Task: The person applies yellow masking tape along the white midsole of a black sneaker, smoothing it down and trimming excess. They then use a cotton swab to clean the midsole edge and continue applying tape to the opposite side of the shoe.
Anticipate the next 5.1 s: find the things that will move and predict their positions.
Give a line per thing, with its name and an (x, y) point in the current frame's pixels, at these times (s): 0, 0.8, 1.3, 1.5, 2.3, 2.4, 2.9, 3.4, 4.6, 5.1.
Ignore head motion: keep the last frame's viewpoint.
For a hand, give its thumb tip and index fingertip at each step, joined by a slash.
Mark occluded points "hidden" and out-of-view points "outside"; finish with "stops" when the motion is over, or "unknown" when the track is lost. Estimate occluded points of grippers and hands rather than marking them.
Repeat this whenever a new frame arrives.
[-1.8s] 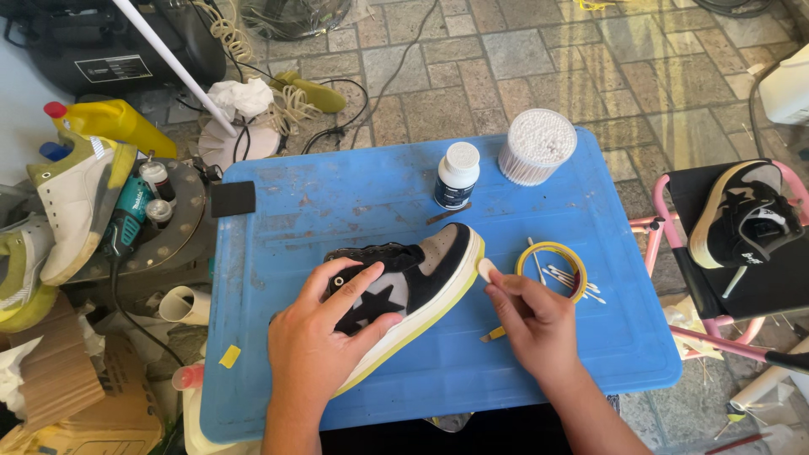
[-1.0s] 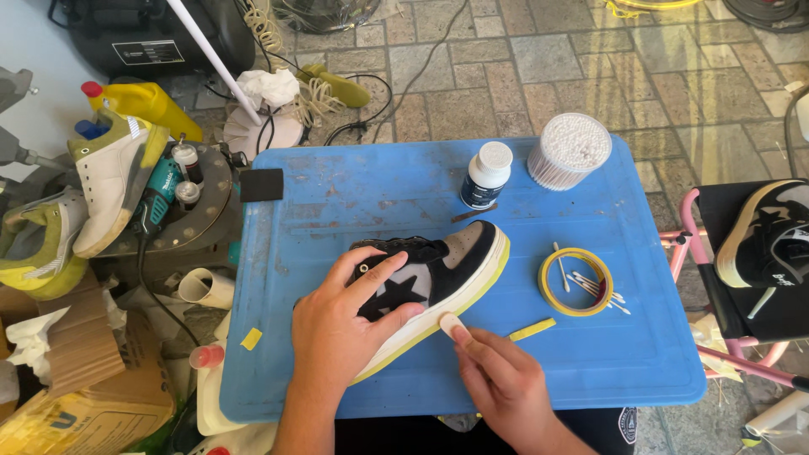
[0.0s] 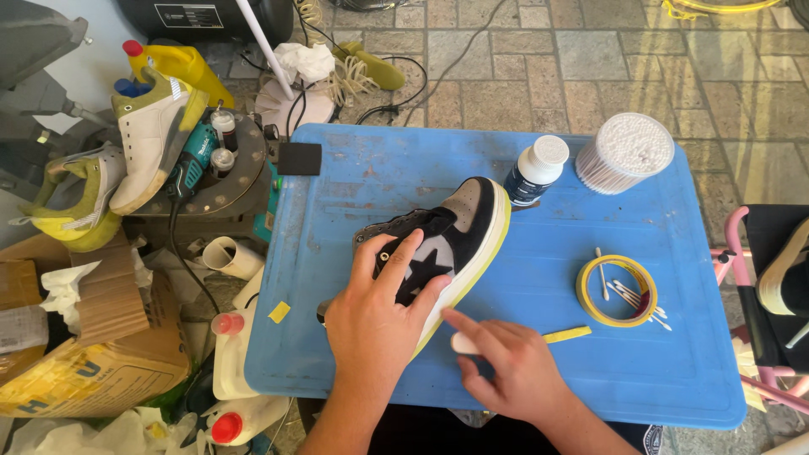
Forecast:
wooden-handled brush with orange bristles: (468, 345) (512, 232) (498, 256) (512, 234) (528, 250) (529, 251) (522, 253) (521, 253) (512, 259) (506, 271)
right hand: (470, 361)/(452, 313) (516, 246)/(516, 232) (503, 263)/(507, 253) (513, 254)/(516, 242) (525, 263)/(528, 240) (524, 263)/(528, 238) (517, 268)/(519, 250) (517, 266)/(523, 252) (510, 273)/(515, 258) (508, 283)/(512, 265)

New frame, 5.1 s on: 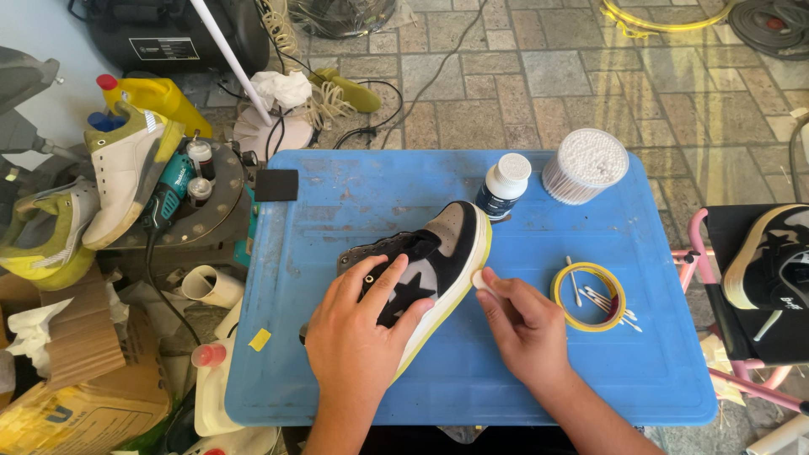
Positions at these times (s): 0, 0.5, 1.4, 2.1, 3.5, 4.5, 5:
black sneaker with star and white midsole: (415, 282) (413, 280) (409, 278) (356, 269) (370, 295) (373, 274) (395, 259)
wooden-handled brush with orange bristles: (480, 281) (461, 299) (401, 373) (475, 332) (542, 332) stops
left hand: (432, 301)/(400, 258) (427, 297)/(395, 255) (427, 295)/(395, 255) (328, 271)/(318, 247) (349, 323)/(324, 314) (417, 357)/(399, 349) (335, 320)/(269, 296)
right hand: (484, 292)/(487, 274) (460, 315)/(464, 295) (411, 389)/(408, 363) (478, 346)/(476, 316) (429, 365)/(437, 287) (424, 366)/(459, 267) (481, 298)/(474, 268)

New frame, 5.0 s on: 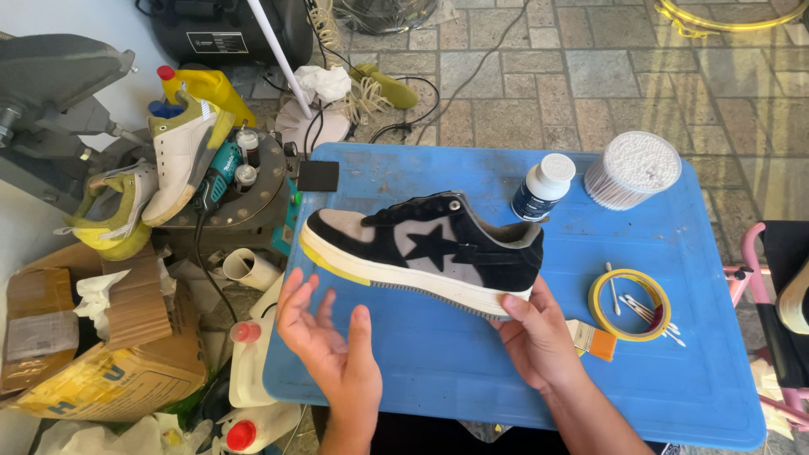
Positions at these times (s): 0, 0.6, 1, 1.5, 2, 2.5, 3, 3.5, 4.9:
black sneaker with star and white midsole: (423, 250) (439, 291) (452, 279) (474, 266) (463, 274) (464, 277) (458, 272) (451, 278) (443, 313)
left hand: (364, 304)/(304, 277) (427, 321)/(364, 263) (438, 303)/(358, 253) (428, 334)/(306, 278) (421, 335)/(399, 291) (420, 338)/(403, 293) (415, 331)/(394, 287) (434, 352)/(393, 315) (437, 352)/(437, 284)
right hand: (508, 293)/(502, 264) (498, 380)/(489, 331) (520, 386)/(525, 306) (569, 272)/(555, 244) (537, 263)/(537, 233) (557, 304)/(580, 261) (535, 321)/(548, 270) (525, 302)/(543, 244) (509, 347)/(510, 295)

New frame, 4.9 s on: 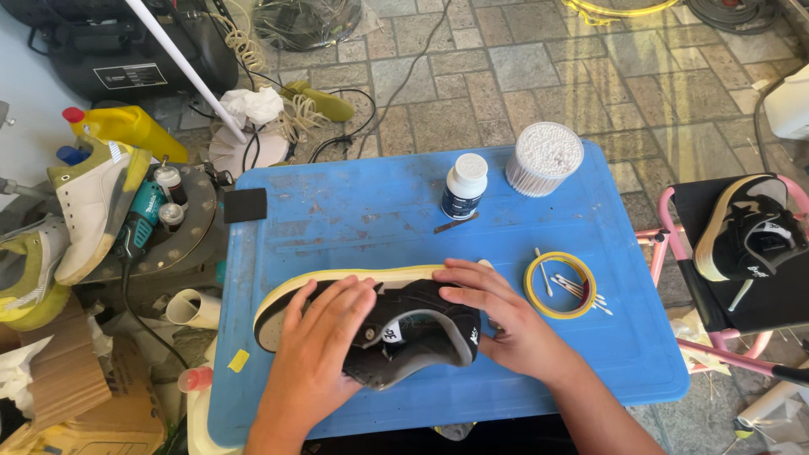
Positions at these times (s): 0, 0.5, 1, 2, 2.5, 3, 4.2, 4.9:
black sneaker with star and white midsole: (382, 324) (376, 327) (360, 327) stops
roll of yellow masking tape: (560, 284) (572, 284) (530, 336) (522, 312) (501, 298) (507, 290) (512, 292) (514, 285)
yellow utility knife: (506, 340) (506, 340) (506, 340) (533, 316) (545, 306) (553, 297) (541, 313) (550, 330)
left hand: (382, 363)/(368, 297) (380, 398)/(387, 349) (437, 381)/(419, 326) (541, 352)/(515, 301) (520, 334)/(489, 286) (522, 327)/(504, 270) (526, 330)/(513, 272) (520, 320)/(493, 257)
right hand: (453, 346)/(442, 297) (590, 286)/(604, 263) (543, 310)/(536, 301) (540, 293)/(528, 288) (535, 310)/(534, 286) (550, 307)/(544, 293) (533, 322)/(530, 309) (529, 334)/(535, 327)

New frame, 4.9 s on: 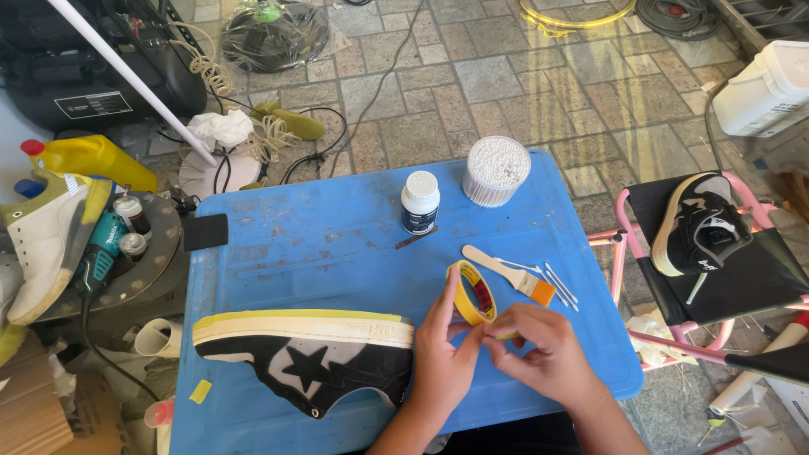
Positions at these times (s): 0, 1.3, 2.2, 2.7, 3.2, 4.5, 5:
roll of yellow masking tape: (473, 293) (491, 319) (454, 304) (449, 288) (442, 294) stops
yellow utility knife: (507, 335) (545, 310) stops
left hand: (483, 327)/(452, 267) (473, 341)/(467, 332) (429, 327)/(423, 320) (417, 311)/(405, 291) (420, 301)/(408, 298) (405, 305)/(395, 303) (405, 306)/(395, 303)
right hand: (491, 340)/(495, 333) (495, 367)/(487, 341) (454, 353)/(450, 327) (448, 331)/(445, 307) (444, 322)/(440, 306) (433, 328)/(414, 307) unknown

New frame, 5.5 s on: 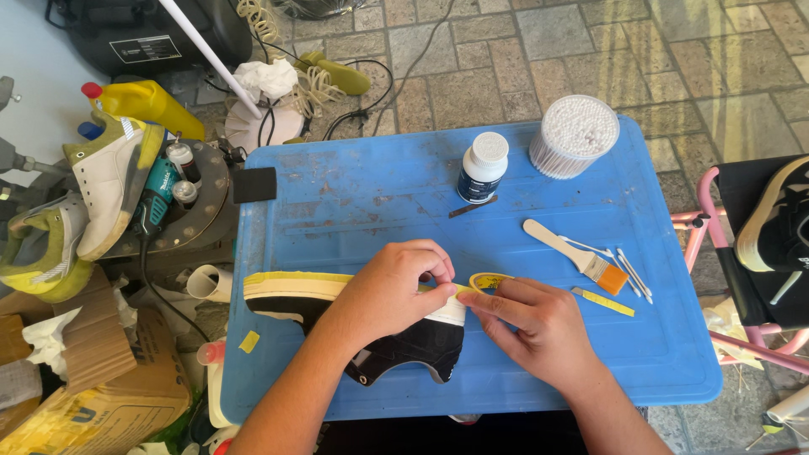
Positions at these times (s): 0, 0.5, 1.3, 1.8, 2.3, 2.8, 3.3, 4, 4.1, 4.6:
left hand: (452, 290)/(441, 285) (452, 291)/(442, 287) (451, 292)/(440, 289) (451, 294)/(438, 291) (445, 279)/(443, 269) (452, 292)/(448, 269) (456, 296)/(447, 271) (446, 293)/(450, 259) (445, 291)/(447, 256) (436, 277)/(444, 253)

